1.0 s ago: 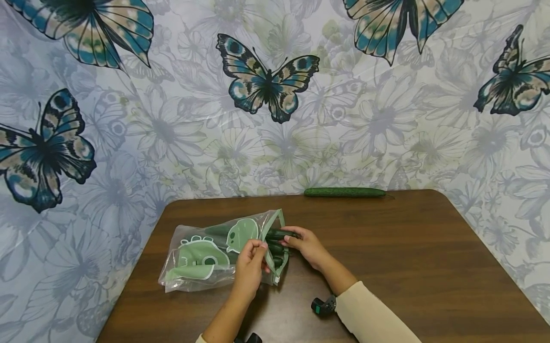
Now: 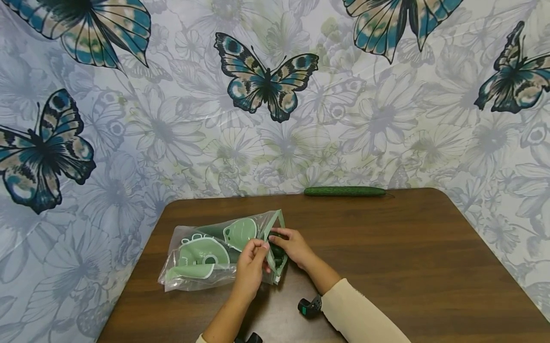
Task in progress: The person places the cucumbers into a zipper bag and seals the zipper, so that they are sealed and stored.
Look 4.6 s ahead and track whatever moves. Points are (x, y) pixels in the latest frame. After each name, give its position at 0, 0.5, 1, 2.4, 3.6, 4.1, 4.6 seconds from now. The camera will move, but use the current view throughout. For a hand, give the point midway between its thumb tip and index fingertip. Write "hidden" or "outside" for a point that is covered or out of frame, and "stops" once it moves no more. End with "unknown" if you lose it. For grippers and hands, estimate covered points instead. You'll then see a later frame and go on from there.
clear zipper bag with green trim: (223, 253) (223, 252) (222, 252) (275, 245) (322, 236) (304, 211) (303, 208)
left hand: (262, 246) (261, 246) (259, 243) (224, 171) (262, 215) (231, 178) (247, 162)
right hand: (262, 232) (270, 232) (296, 227) (308, 195) (329, 182) (359, 165) (348, 161)

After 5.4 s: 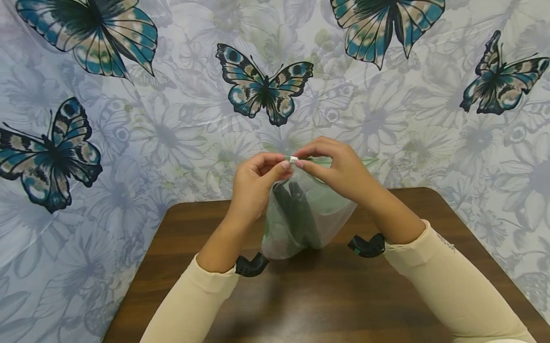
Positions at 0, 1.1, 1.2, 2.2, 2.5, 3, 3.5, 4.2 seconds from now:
left hand: (281, 161) (278, 164) (277, 164) (274, 163) (274, 163) (271, 163) (271, 162) (266, 161)
right hand: (289, 161) (290, 167) (291, 166) (296, 168) (297, 168) (299, 168) (300, 168) (305, 167)

